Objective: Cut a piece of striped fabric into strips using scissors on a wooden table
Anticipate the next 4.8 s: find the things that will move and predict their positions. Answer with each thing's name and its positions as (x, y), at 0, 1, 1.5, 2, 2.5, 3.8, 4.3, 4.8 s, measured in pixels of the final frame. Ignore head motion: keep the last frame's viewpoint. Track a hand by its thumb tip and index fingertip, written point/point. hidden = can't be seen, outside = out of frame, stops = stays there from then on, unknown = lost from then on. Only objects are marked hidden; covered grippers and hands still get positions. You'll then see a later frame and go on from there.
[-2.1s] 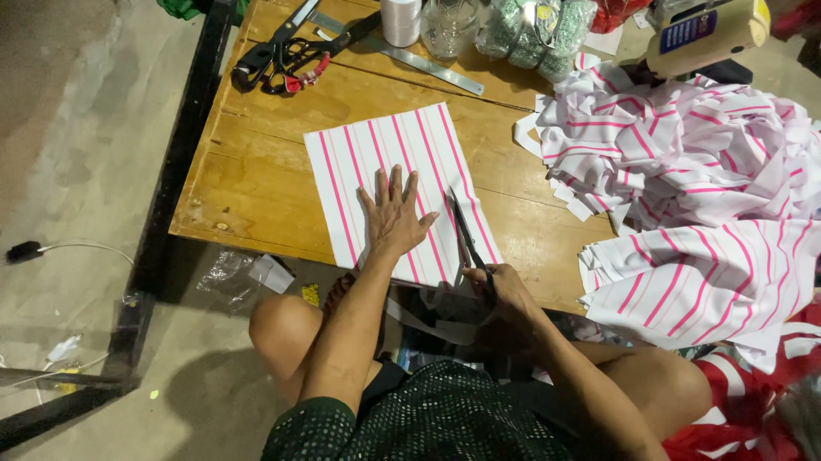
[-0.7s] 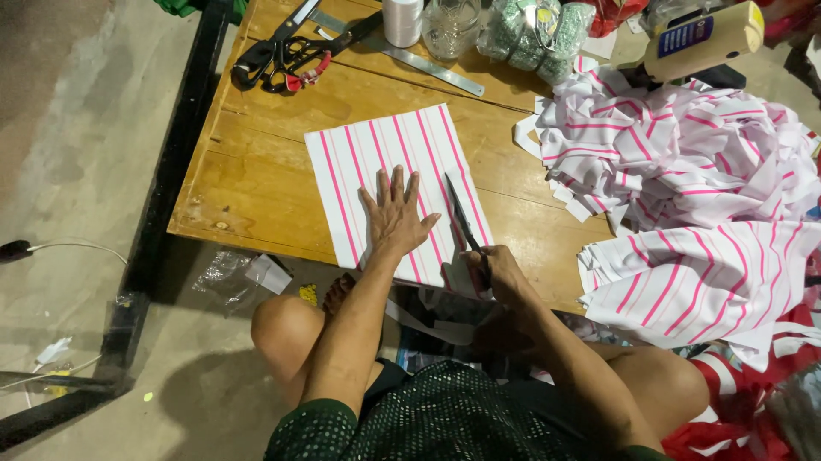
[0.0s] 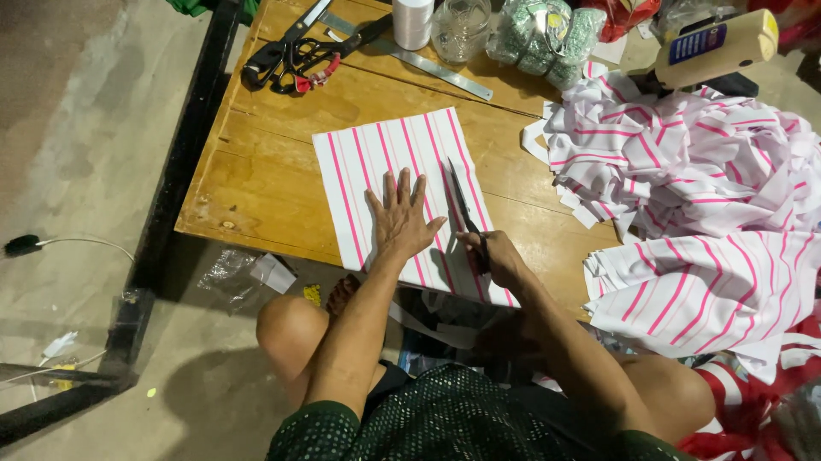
black-handled fabric scissors: (470, 223) (461, 197) (457, 182) (453, 171) (453, 164) (395, 193) (393, 203) (391, 195)
white fabric piece with pink stripes: (408, 202) (406, 203) (406, 202) (405, 201) (406, 201) (390, 190) stops
narrow pink-striped fabric strip: hidden hidden (479, 200) (479, 200) (479, 200) (493, 211) (566, 204) hidden
left hand: (444, 220)/(422, 178) (441, 221)/(421, 176) (433, 224)/(421, 177) (435, 225)/(421, 176) (438, 221)/(422, 176) (461, 193)/(451, 178) (516, 194)/(509, 184) (601, 116)/(604, 96)
right hand: (457, 235)/(466, 253) (446, 208)/(460, 229) (444, 193)/(455, 216) (438, 183)/(451, 207) (438, 178)/(452, 197) (428, 237)/(431, 237) (407, 239)/(415, 244) (418, 234)/(429, 228)

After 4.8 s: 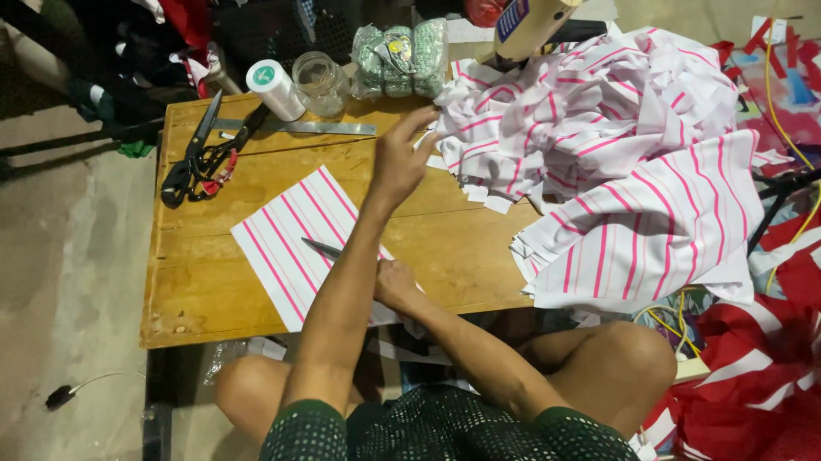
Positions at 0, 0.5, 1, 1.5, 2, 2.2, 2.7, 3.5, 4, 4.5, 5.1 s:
black-handled fabric scissors: (333, 254) (367, 235) (376, 224) (448, 313) (483, 335) (479, 332) (469, 312) (453, 304) (447, 302) (444, 297) (436, 286)
white fabric piece with pink stripes: (312, 251) (332, 261) (308, 234) (319, 228) (310, 227) stops
left hand: (441, 133)/(436, 115) (329, 246)/(306, 225) (291, 203)/(267, 188) (287, 208)/(274, 189) (414, 283)/(375, 252) (416, 287)/(373, 257) (400, 290)/(374, 261) (404, 292)/(376, 261) (405, 291)/(377, 261) stops
right hand: (371, 279)/(381, 270) (391, 244)/(394, 244) (396, 252)/(399, 245) (457, 350)/(473, 349) (494, 366)/(518, 368) (483, 359)/(507, 359) (465, 344)/(484, 346) (452, 341)/(475, 343) (446, 342)/(470, 348) (444, 332)/(462, 336) (441, 310)/(455, 316)

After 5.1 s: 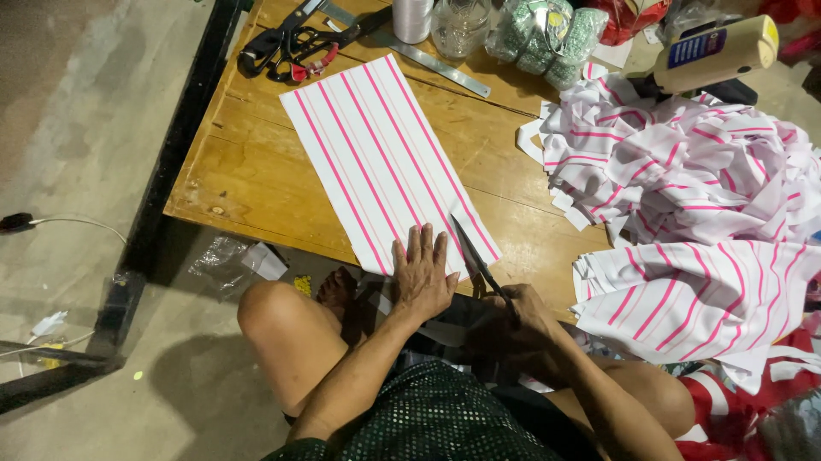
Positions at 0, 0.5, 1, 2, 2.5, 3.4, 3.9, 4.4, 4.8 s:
black-handled fabric scissors: (486, 273) (476, 260) (470, 251) (465, 238) (461, 228) (448, 204) (442, 191) (459, 234) (466, 259)
white fabric piece with pink stripes: (389, 170) (388, 174) (389, 177) (389, 178) (387, 178) (386, 179) (385, 179) (402, 213) (407, 222)
left hand: (458, 272)/(444, 231) (458, 277)/(445, 237) (458, 283)/(446, 240) (451, 292)/(448, 242) (455, 289)/(447, 242) (460, 287)/(444, 265) (458, 286)/(445, 259) (470, 332)/(462, 300) (414, 222)/(405, 179)
right hand: (484, 297)/(493, 308) (473, 291)/(475, 301) (462, 279)/(471, 287) (462, 264)/(474, 276) (459, 254)/(471, 266) (445, 225)/(459, 240) (436, 212)/(451, 226) (457, 259)/(469, 271) (461, 287)/(473, 300)

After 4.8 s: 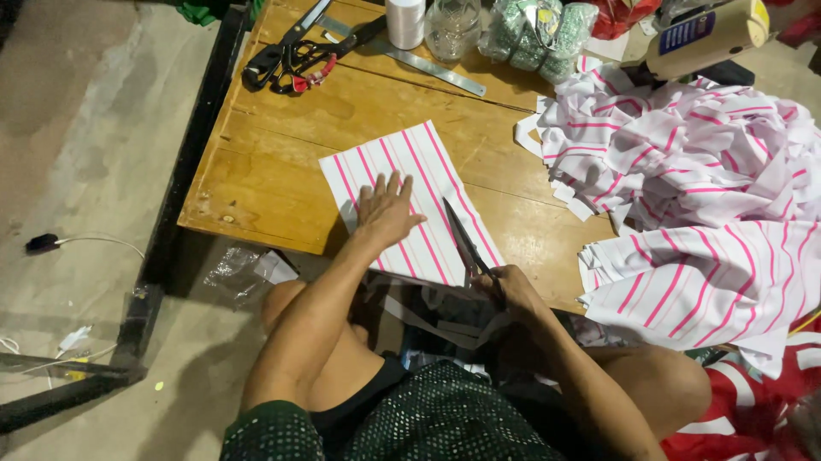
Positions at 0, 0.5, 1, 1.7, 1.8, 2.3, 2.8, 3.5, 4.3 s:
black-handled fabric scissors: (473, 254) (472, 257) (470, 254) (461, 233) (460, 228) (458, 224) (458, 227) (449, 204) (442, 192)
right hand: (470, 281)/(483, 294) (463, 282)/(477, 295) (465, 280)/(478, 293) (453, 254)/(464, 269) (451, 250)/(464, 265) (446, 245)/(458, 259) (449, 245)/(462, 262) (440, 221)/(453, 235) (434, 207)/(445, 224)

